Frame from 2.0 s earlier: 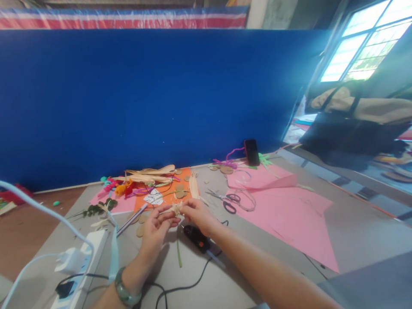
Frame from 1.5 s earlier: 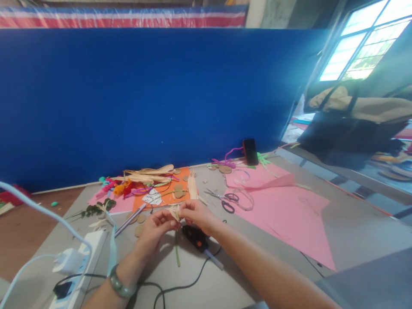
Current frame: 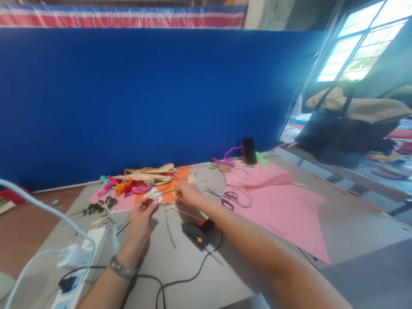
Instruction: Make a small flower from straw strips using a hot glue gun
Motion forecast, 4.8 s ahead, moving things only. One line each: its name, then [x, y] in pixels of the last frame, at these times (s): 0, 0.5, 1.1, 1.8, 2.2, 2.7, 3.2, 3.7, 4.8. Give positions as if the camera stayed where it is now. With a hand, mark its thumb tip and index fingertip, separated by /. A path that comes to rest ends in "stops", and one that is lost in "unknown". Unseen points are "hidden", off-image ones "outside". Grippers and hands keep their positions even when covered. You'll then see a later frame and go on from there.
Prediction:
small straw flower: [156, 197] [159, 199] [166, 203] [176, 210] [176, 210] [174, 210] [173, 207] [173, 208] [169, 209]
left hand: [157, 201]/[151, 199] [162, 204]/[158, 202] [169, 210]/[165, 209] [175, 217]/[170, 217] [173, 217]/[171, 216] [169, 214]/[168, 215] [168, 213]/[167, 215] [168, 213]/[166, 214] [167, 212]/[164, 211]

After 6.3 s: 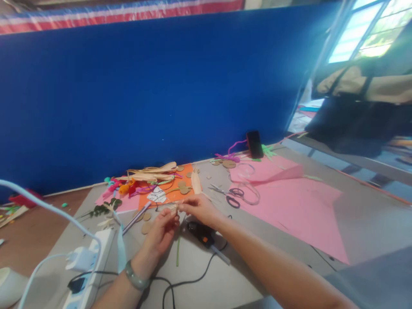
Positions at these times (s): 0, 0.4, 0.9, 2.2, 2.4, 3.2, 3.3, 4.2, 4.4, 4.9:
left hand: [175, 212]/[171, 214] [173, 207]/[174, 214] [181, 215]/[177, 217] [171, 207]/[167, 211] [170, 206]/[165, 212] [171, 206]/[167, 209] [172, 208]/[167, 209] [174, 210]/[168, 209] stops
right hand: [178, 207]/[177, 208] [192, 185]/[194, 193] [179, 213]/[183, 218] [220, 197]/[219, 195] [215, 193]/[214, 194] [178, 216]/[179, 219] stops

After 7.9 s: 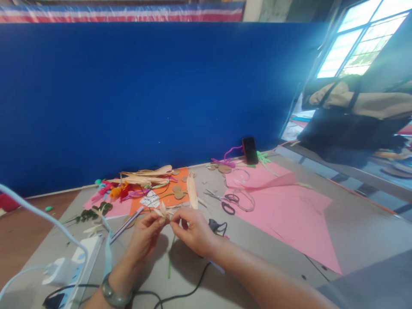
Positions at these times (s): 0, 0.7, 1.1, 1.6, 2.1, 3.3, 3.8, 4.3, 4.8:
black hot glue gun: [213, 226] [213, 226] [213, 226] [213, 226] [213, 226] [213, 226] [213, 226] [194, 244] [196, 231]
left hand: [166, 220]/[163, 220] [164, 217]/[162, 221] [163, 216]/[162, 219] [164, 217]/[164, 218] [165, 217]/[164, 220] [167, 219]/[164, 220] [160, 213]/[159, 214] stops
right hand: [173, 222]/[175, 229] [174, 223]/[176, 230] [175, 223]/[176, 229] [174, 224]/[174, 229] [174, 223]/[176, 230] [173, 227]/[177, 234] [200, 210]/[198, 214] [207, 231]/[201, 228] [209, 235]/[202, 227]

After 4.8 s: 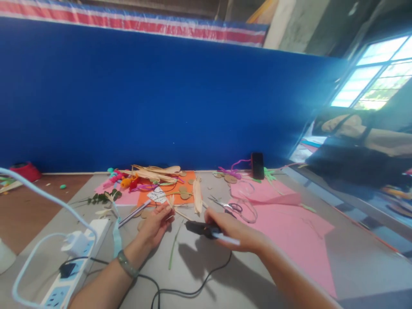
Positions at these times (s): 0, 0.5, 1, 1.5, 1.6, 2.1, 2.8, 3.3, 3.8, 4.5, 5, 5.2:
black hot glue gun: [203, 229] [200, 208] [203, 218] [195, 211] [195, 211] [193, 211] [192, 212] [192, 211] [191, 212] [198, 253] [207, 260] [207, 260]
left hand: [172, 207]/[170, 208] [170, 205]/[168, 206] [170, 206]/[169, 209] [175, 209]/[173, 212] [175, 209]/[173, 212] [176, 211]/[175, 213] [176, 211]/[176, 214] [176, 210]/[177, 214] [176, 210]/[175, 214] [170, 205]/[169, 206] stops
right hand: [213, 235]/[208, 227] [199, 219]/[195, 218] [205, 226]/[203, 224] [193, 218]/[188, 211] [193, 218]/[188, 209] [192, 217]/[188, 210] [192, 217]/[188, 210] [191, 218]/[187, 211] [192, 219]/[186, 211] [218, 253]/[205, 247] [207, 222]/[207, 224] [205, 221]/[206, 224]

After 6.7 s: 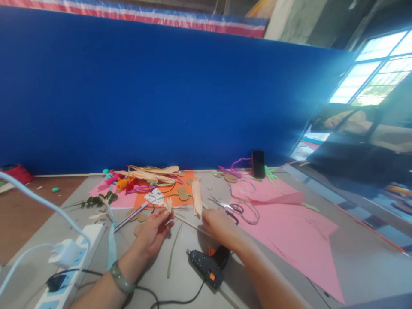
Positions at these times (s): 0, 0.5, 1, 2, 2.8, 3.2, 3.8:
small straw flower: [169, 206] [171, 208] [173, 212] stops
small straw petal strip: hidden [185, 225] [177, 224] [177, 224] stops
left hand: [169, 211]/[166, 212] [173, 215]/[170, 216] [175, 218]/[174, 219] stops
right hand: [207, 220]/[206, 225] [182, 232]/[185, 232] [178, 226]/[182, 231] stops

